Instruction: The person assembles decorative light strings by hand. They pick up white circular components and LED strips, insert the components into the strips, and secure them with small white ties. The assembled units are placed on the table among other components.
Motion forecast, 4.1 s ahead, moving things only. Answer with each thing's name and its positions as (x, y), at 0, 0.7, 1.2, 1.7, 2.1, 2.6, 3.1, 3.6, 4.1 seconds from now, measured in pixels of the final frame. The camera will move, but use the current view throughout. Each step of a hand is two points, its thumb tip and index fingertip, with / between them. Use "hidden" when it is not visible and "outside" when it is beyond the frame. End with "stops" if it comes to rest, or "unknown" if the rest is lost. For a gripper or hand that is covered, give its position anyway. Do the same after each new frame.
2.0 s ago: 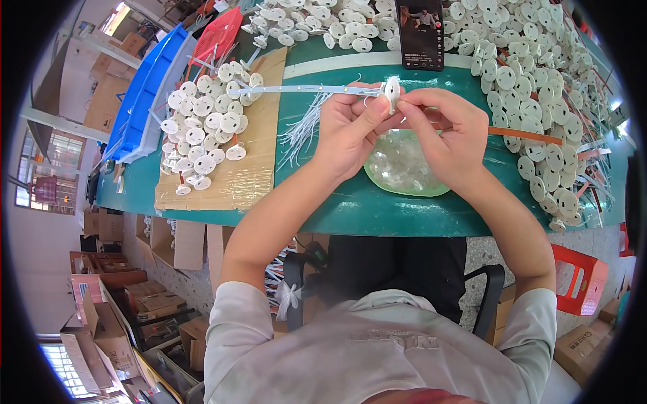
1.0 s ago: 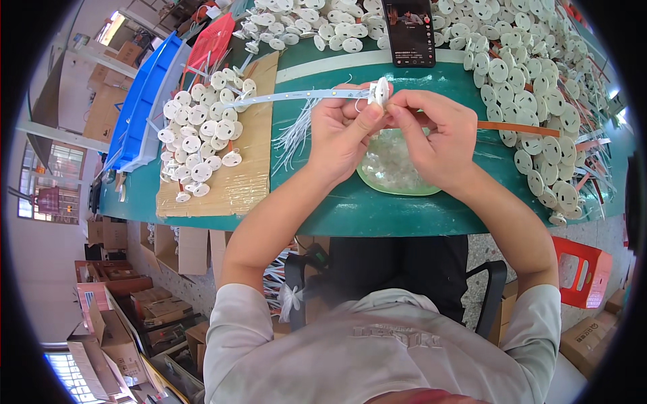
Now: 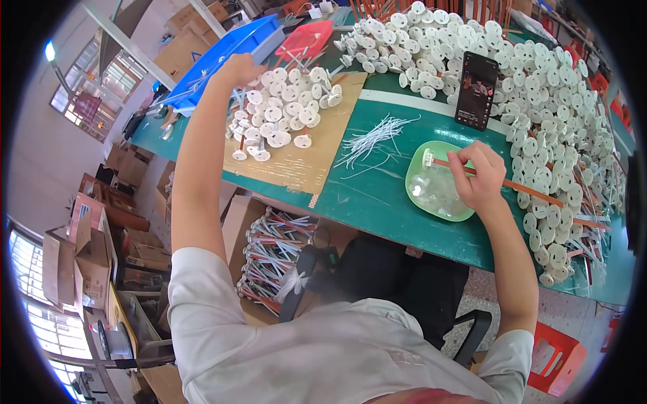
LED strip with white round base: (506, 183) (524, 189) (476, 88) (457, 106) (457, 90) (437, 104) (409, 93) (407, 96) (401, 101)
left hand: (267, 69)/(247, 76) (420, 129)/(418, 117) (454, 144)/(454, 141) (450, 161)/(456, 156) (448, 171)/(461, 161) (444, 170)/(459, 159) (444, 161)/(449, 136) (444, 159)/(448, 140) (439, 147)/(441, 126)
right hand: (450, 153)/(461, 162) (468, 149)/(487, 168) (489, 123)/(501, 125) (454, 167)/(460, 158) (455, 174)/(455, 164) (460, 174)/(456, 160) (447, 179)/(448, 173) (450, 185)/(449, 179) (459, 153)/(456, 151)

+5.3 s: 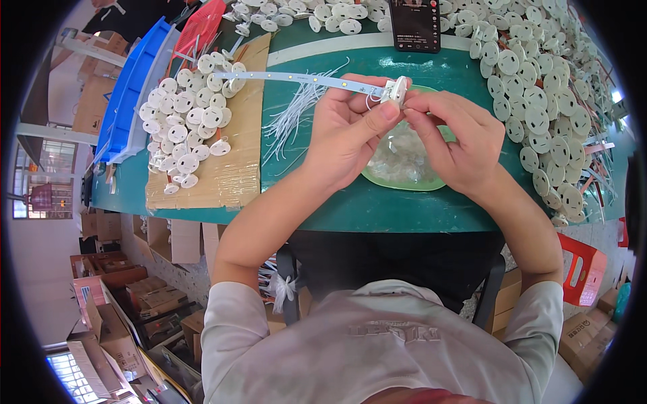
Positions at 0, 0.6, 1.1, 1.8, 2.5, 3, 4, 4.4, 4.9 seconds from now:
LED strip with white round base: (311, 79) (320, 83) (326, 88) (135, 29) hidden hidden hidden hidden hidden
LED strip with white round base: hidden hidden hidden hidden hidden (553, 32) (330, 28) (353, 55) (354, 55)
left hand: (388, 107)/(384, 79) (381, 106)/(385, 77) (390, 112)/(384, 87) (165, 33)/(172, 34) (173, 44)/(160, 40) (302, 58)/(295, 34) (346, 71)/(386, 71) (380, 103)/(398, 93) (382, 119)/(398, 100)
right hand: (411, 112)/(412, 104) (411, 112)/(416, 106) (413, 116)/(415, 110) (551, 51)/(562, 53) (584, 81)/(585, 79) (562, 53)/(561, 38) (404, 90)/(410, 83) (400, 126)/(399, 100) (407, 126)/(399, 109)

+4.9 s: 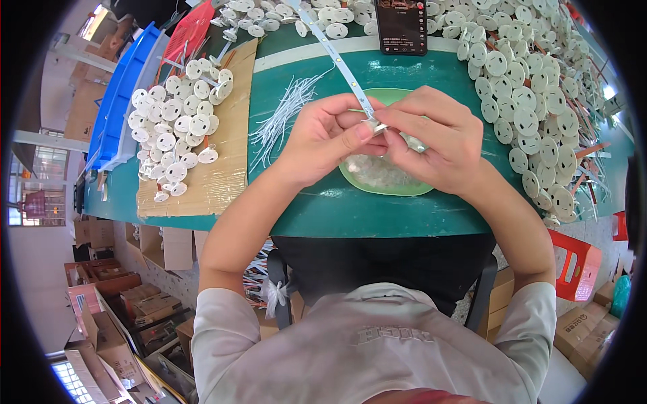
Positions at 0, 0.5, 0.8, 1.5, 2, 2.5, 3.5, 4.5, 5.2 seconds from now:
LED strip with white round base: (339, 61) (339, 58) (289, 52) (292, 50) (292, 53) (267, 91) (275, 129) (257, 110) (268, 99)
left hand: (367, 125)/(384, 104) (368, 123)/(380, 98) (357, 98)/(357, 79) (360, 101)/(362, 82) (357, 100)/(360, 81) (366, 114)/(356, 73) (373, 149)/(371, 90) (358, 143)/(364, 89) (355, 163)/(379, 107)
right hand: (393, 131)/(384, 115) (393, 127)/(383, 111) (386, 148)/(384, 123) (376, 157)/(378, 152) (383, 158)/(378, 147) (389, 123)/(384, 115) (391, 133)/(389, 124) (379, 142)/(372, 130) (383, 156)/(384, 143)

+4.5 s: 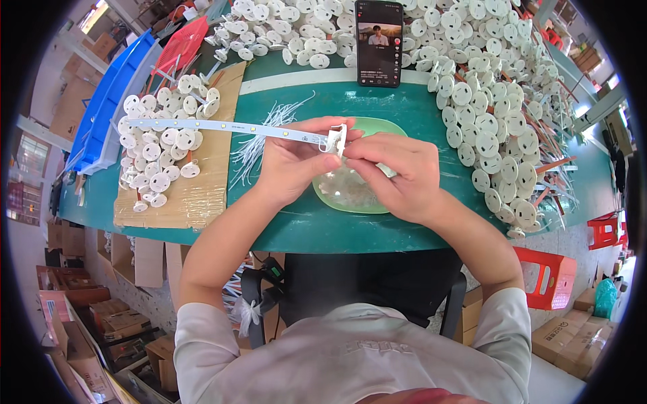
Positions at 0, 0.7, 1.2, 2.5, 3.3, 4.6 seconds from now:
LED strip with white round base: (246, 128) (257, 119) (264, 125) (256, 247) (229, 296) hidden
left hand: (334, 164)/(341, 116) (331, 180)/(354, 133) (340, 165)/(355, 120) (362, 288)/(363, 213) (327, 315)/(322, 271) (120, 184)/(106, 180)
right hand: (352, 164)/(346, 152) (355, 176)/(357, 164) (361, 163)/(363, 157) (375, 262)/(380, 262) (379, 326)/(385, 322) (535, 255)/(538, 254)

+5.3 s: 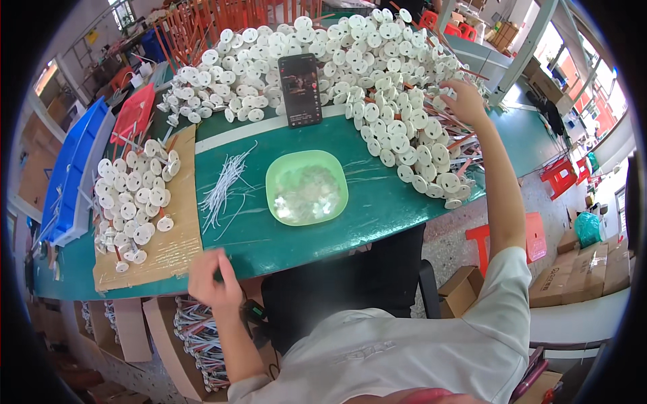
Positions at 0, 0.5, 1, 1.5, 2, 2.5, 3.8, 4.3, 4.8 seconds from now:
LED strip with white round base: hidden (449, 67) (349, 188) (285, 219) (264, 241) (256, 251) (174, 208) (177, 197) (176, 193)
left hand: (223, 256)/(220, 257) (233, 243)/(230, 243) (340, 289)/(356, 257) (340, 293)/(336, 266) (321, 332)/(325, 297) (316, 330)/(318, 303) (227, 241)/(219, 220) (233, 238)/(224, 217) (232, 237)/(227, 216)
right hand: (443, 96)/(443, 87) (449, 78)/(445, 66) (347, 249)/(340, 238) (336, 275)/(322, 266) (343, 320)/(337, 320) (344, 324)/(329, 321) (396, 301)/(397, 295) (395, 312)/(389, 308) (391, 301)/(390, 284)

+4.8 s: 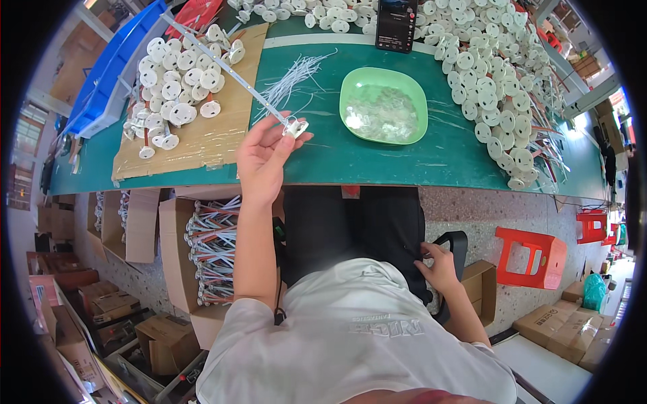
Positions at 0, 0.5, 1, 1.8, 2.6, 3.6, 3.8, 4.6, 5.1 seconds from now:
LED strip with white round base: (235, 74) (238, 75) (240, 72) (227, 77) (240, 80) (217, 115) (257, 193) (294, 197) (297, 230)
left hand: (286, 134)/(285, 112) (288, 134)/(285, 111) (286, 132)/(285, 111) (291, 138)/(284, 113) (299, 137)/(291, 112) (297, 158)/(276, 125) (338, 209)/(315, 161) (365, 246)/(352, 194) (374, 264)/(355, 212)
right hand: (417, 262)/(423, 244) (422, 250)/(422, 244) (420, 239)/(431, 240) (416, 138)/(420, 128) (379, 129)/(378, 122) (406, 113)/(402, 109) (374, 208)/(377, 200) (373, 234)/(377, 224) (376, 242)/(387, 232)

